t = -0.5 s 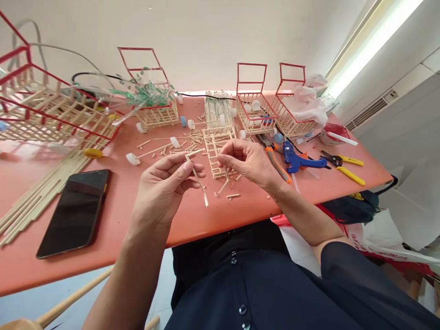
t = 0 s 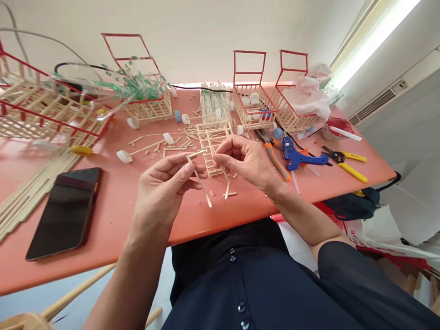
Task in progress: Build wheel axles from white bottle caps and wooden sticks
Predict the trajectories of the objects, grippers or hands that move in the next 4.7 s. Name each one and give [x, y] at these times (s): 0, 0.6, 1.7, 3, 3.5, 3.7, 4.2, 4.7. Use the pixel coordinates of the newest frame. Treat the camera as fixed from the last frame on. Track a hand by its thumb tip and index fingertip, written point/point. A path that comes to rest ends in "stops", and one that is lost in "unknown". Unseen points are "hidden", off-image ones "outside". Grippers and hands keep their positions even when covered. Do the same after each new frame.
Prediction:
bent wooden stick: [225, 173] [221, 177] stops
right hand: [209, 159]/[219, 158] [202, 164]/[216, 160] [202, 164]/[215, 159] [201, 166]/[214, 163] stops

